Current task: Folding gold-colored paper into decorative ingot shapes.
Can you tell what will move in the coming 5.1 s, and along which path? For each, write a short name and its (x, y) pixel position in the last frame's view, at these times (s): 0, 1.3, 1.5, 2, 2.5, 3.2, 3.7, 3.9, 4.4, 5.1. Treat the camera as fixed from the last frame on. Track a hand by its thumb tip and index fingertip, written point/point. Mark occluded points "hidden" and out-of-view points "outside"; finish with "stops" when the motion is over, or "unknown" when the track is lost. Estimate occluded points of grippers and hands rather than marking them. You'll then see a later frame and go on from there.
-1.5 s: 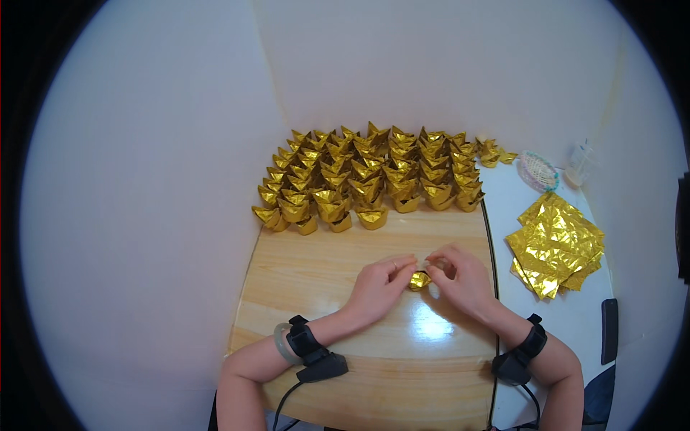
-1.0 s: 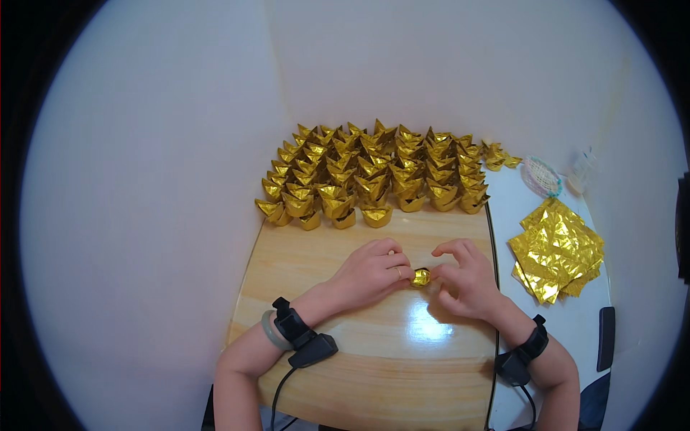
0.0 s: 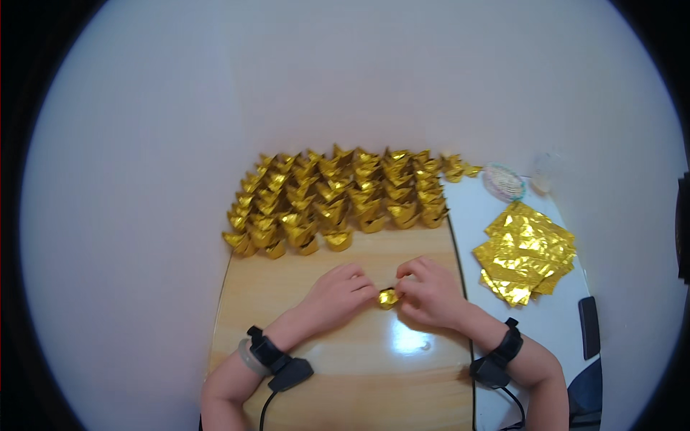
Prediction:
small gold paper ingot: (387, 297) (477, 167) stops
gold foil paper sheet: hidden hidden hidden hidden (510, 261) (438, 255) (376, 299) (383, 300) (381, 303) (399, 296)
left hand: (368, 304)/(373, 298) (372, 312)/(381, 292) (372, 313)/(382, 292) (372, 312)/(382, 291) (374, 305)/(382, 285) (371, 286)/(378, 271) (372, 300)/(375, 271) (376, 318)/(382, 280) (368, 304)/(379, 279) (382, 327)/(397, 296)
right hand: (408, 300)/(404, 293) (490, 165)/(485, 162) (493, 162)/(487, 162) (497, 159)/(496, 156) (490, 295)/(507, 253) (474, 240)/(443, 246) (427, 268)/(411, 271) (430, 297)/(414, 274) (426, 308)/(418, 299) (421, 294)/(428, 254)

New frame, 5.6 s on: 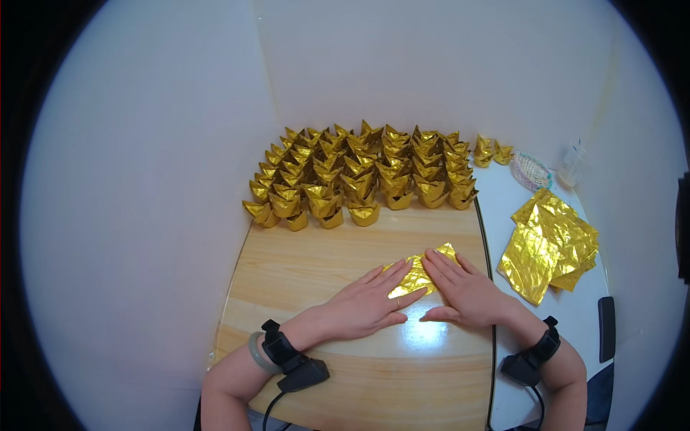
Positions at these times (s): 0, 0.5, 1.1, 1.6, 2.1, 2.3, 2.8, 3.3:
gold foil paper sheet: (415, 275) (416, 275) (410, 267) (400, 274) (400, 275) (397, 270) (397, 268) (424, 283)
left hand: (405, 318)/(423, 288) (403, 320)/(424, 296) (393, 294)/(403, 285) (403, 301)/(397, 296) (403, 302)/(408, 287) (405, 304)/(410, 287) (392, 299)/(409, 290) (399, 308)/(409, 298)
right hand: (425, 317)/(430, 259) (429, 316)/(429, 261) (444, 299)/(435, 284) (438, 298)/(435, 279) (429, 300)/(426, 267) (420, 346)/(417, 282) (428, 351)/(431, 289) (423, 372)/(402, 338)

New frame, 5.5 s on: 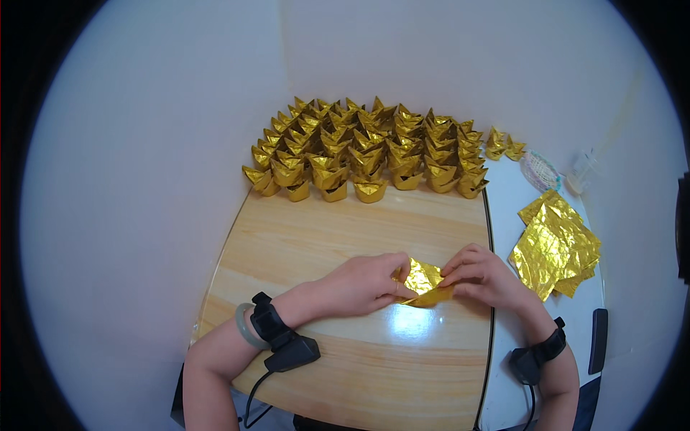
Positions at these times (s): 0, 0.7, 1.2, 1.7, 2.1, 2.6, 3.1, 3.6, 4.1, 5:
gold foil paper sheet: (423, 283) (413, 281) (412, 280) (416, 276) (413, 283) (413, 283) (426, 281) (419, 272) (430, 270) (431, 278)
left hand: (390, 294)/(418, 297) (395, 306)/(425, 299) (400, 297)/(418, 269) (395, 287)/(390, 269) (393, 298)/(399, 279) (391, 304)/(414, 270) (398, 292)/(406, 282) (393, 291)/(405, 277) (392, 295)/(398, 278) (414, 321)/(423, 267)
right hand: (454, 291)/(446, 282) (421, 325)/(414, 271) (430, 288)/(429, 257) (440, 280)/(444, 271) (448, 289)/(442, 278) (442, 315)/(449, 250) (422, 311)/(428, 264) (429, 317)/(426, 271) (413, 340)/(413, 273) (418, 352)/(414, 285)

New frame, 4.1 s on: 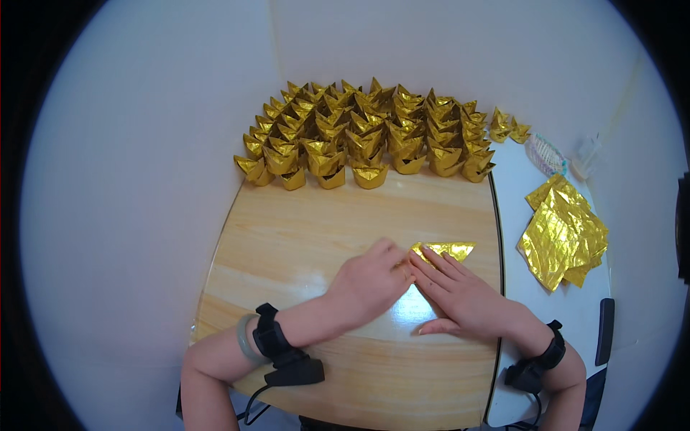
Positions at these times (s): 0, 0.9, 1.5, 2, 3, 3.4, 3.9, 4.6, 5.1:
gold foil paper sheet: (434, 259) (436, 267) (430, 275) (425, 276) (418, 278) (420, 277) (420, 284) (419, 282) (428, 278)
left hand: (395, 286)/(401, 267) (419, 313)/(427, 255) (418, 316)/(421, 262) (413, 305)/(408, 283) (409, 277)/(401, 273) (408, 272)/(404, 265) (409, 285)/(403, 277) (405, 286)/(403, 275) (406, 297)/(423, 282)
right hand: (418, 333)/(417, 262) (424, 346)/(418, 275) (444, 296)/(466, 233) (440, 300)/(443, 275) (440, 273)/(447, 268) (442, 256)/(449, 262) (435, 274)/(452, 269) (434, 267)/(450, 262) (443, 258)/(453, 232)

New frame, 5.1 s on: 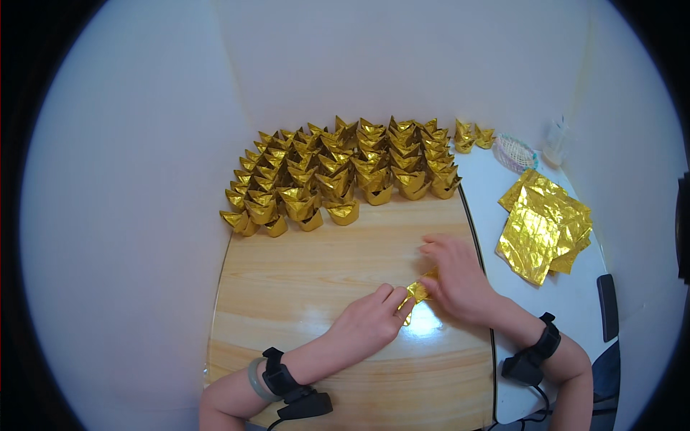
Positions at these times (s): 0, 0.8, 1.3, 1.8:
right hand: (426, 275)/(431, 249) (436, 271)/(435, 233) (437, 316)/(438, 252) (437, 318)/(437, 267)

